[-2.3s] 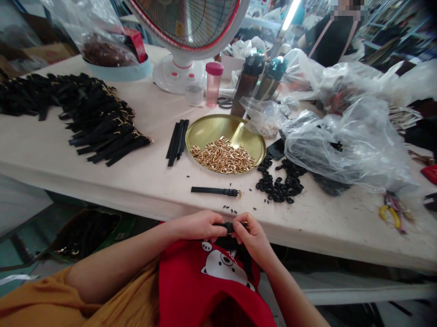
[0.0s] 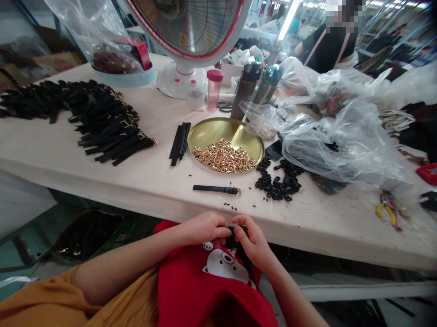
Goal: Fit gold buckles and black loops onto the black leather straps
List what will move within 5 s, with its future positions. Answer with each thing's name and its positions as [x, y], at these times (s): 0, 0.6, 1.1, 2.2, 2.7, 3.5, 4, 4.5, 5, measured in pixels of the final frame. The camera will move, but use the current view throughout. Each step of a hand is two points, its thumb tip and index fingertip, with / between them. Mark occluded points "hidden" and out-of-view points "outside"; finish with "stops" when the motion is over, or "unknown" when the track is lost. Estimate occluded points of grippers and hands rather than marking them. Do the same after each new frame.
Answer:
black leather strap with gold buckle: [229, 233] [216, 219] [208, 224] [230, 209] [221, 189] [214, 183] [214, 175] stops
black leather strap: hidden hidden hidden hidden hidden [174, 145] [176, 140] [225, 186] [234, 195]
left hand: [229, 234]/[226, 244] [233, 217]/[225, 226] [231, 215]/[224, 227] [232, 223]/[229, 222] [227, 206]/[223, 215] [177, 156]/[174, 154] [169, 153]/[170, 149] [223, 193]/[223, 185] [227, 209]/[232, 197]
right hand: [236, 228]/[232, 224] [239, 216]/[234, 214] [236, 217]/[230, 214] [238, 212]/[234, 210] [232, 201]/[227, 197] [241, 181]/[236, 181] [269, 186]/[264, 185] [275, 173]/[274, 173] [264, 179]/[260, 177]

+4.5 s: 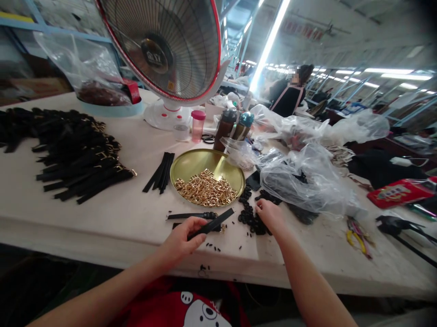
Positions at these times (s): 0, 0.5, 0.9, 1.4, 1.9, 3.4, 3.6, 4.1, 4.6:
black leather strap: [208, 226] [217, 237] [208, 236] [205, 257] [196, 259] [198, 221] [197, 224] [193, 232] [202, 246]
small black loop: hidden [244, 219] [229, 229] [215, 254] hidden hidden hidden hidden hidden
gold buckle: hidden hidden hidden hidden hidden [233, 195] [216, 221] [217, 234] [219, 238]
left hand: [205, 236]/[206, 225] [210, 257]/[216, 240] [217, 236]/[215, 244] [213, 257]/[214, 265] [203, 264]/[207, 269] [206, 222]/[208, 225] [211, 223]/[211, 223] [204, 233]/[204, 241] [207, 246]/[214, 242]
right hand: [258, 206]/[257, 206] [247, 217]/[243, 213] [232, 228]/[229, 221] [219, 252]/[215, 246] [220, 249]/[218, 251] [233, 197]/[231, 200] [220, 220]/[216, 225] [218, 234]/[217, 226] [220, 234]/[218, 229]

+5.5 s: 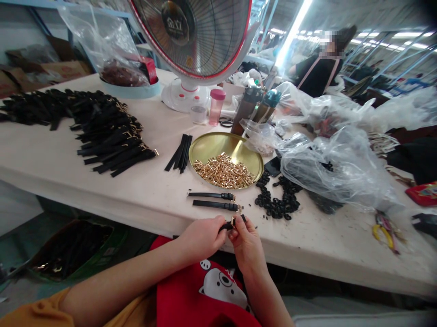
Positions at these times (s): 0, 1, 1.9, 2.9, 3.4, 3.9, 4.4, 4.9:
black leather strap: [223, 227] [221, 226] [229, 226] [229, 221] [225, 230] [219, 227] [222, 224] [221, 237]
gold buckle: [233, 222] [229, 223] [232, 224] [241, 219] [233, 229] [230, 228] [231, 225] [235, 231]
left hand: [226, 231]/[224, 233] [230, 229]/[225, 237] [236, 228]/[236, 222] [237, 220]/[236, 226] [231, 234]/[228, 241] [229, 233]/[230, 228] [231, 229]/[232, 234] [228, 245]/[226, 242]
right hand: [238, 218]/[240, 221] [233, 230]/[234, 233] [238, 232]/[234, 238] [252, 214]/[250, 218] [246, 229]/[246, 228] [240, 226]/[238, 224] [244, 223]/[237, 221] [237, 237]/[236, 239]

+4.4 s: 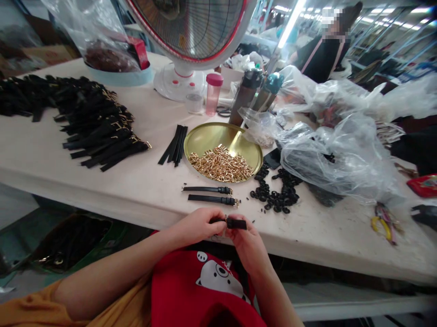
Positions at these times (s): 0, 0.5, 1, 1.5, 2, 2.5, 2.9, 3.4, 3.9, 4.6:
black leather strap: [216, 221] [215, 234] [218, 236] [220, 234] [221, 233] [222, 237] [224, 250] [222, 255] stops
gold buckle: [226, 221] [229, 228] [246, 234] [240, 238] [244, 234] [243, 241] [244, 250] [242, 257] [242, 254] [245, 259]
left hand: [226, 226]/[227, 230] [222, 242]/[220, 238] [223, 246]/[221, 243] [222, 238]/[222, 235] [220, 241]/[232, 236] [222, 243]/[222, 238] [223, 254]/[224, 251] [224, 256]/[215, 266] [221, 253]/[209, 263] [223, 256]/[208, 268]
right hand: [240, 219]/[233, 217] [232, 234]/[231, 235] [228, 232]/[230, 227] [226, 233]/[227, 234] [232, 230]/[232, 232] [228, 235]/[229, 237] [230, 246]/[231, 250] [226, 255]/[227, 256] [226, 248]/[226, 251] [229, 254]/[225, 248]

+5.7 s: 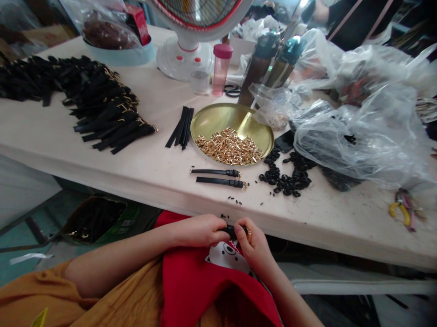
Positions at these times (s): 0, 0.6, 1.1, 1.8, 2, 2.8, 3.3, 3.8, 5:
black leather strap: [231, 232] [232, 233] [235, 226] [236, 223] [232, 212] [215, 174] [216, 172] [218, 168] [218, 168]
black leather strap: hidden hidden hidden hidden hidden [179, 126] [232, 177] [233, 197] [216, 175]
gold buckle: [249, 235] [248, 235] [252, 234] [254, 234] [250, 219] [241, 183] stops
left hand: [229, 238]/[221, 245] [232, 231]/[222, 243] [236, 236]/[226, 249] [238, 231]/[230, 244] [230, 219]/[223, 229] [176, 129]/[176, 129] [215, 184]/[225, 183] [251, 186]/[256, 181] [215, 159]/[214, 147]
right hand: [236, 227]/[235, 233] [235, 226]/[235, 232] [242, 226]/[233, 223] [242, 224]/[235, 218] [240, 211]/[234, 207] [246, 184]/[244, 183] [267, 181]/[266, 175] [286, 158]/[282, 155] [241, 218]/[236, 217]

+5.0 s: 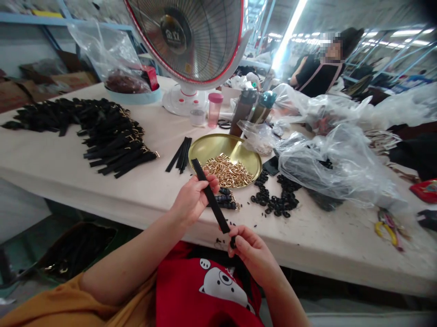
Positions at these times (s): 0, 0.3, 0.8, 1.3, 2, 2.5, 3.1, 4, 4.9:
black leather strap: [210, 196] [217, 201] [218, 216] [227, 222] [214, 196] [215, 193] [212, 220] [208, 203] [214, 216]
small black loop: [234, 243] [247, 225] [245, 217] [233, 221] hidden hidden hidden hidden hidden
gold buckle: hidden hidden hidden hidden [240, 176] [238, 196] [229, 213] [229, 212] [227, 222]
left hand: [209, 183]/[209, 172] [211, 206]/[218, 191] [228, 217]/[226, 225] [227, 226]/[225, 232] [221, 194]/[219, 200] [228, 188]/[226, 195] [228, 219]/[230, 217] [216, 204]/[214, 214] [226, 220]/[225, 222]
right hand: [233, 237]/[229, 237] [249, 222]/[244, 221] [249, 213]/[244, 211] [233, 224]/[232, 221] [243, 174]/[244, 176] [240, 194]/[236, 197] [232, 211]/[225, 206] [233, 211]/[228, 204] [230, 219]/[227, 215]

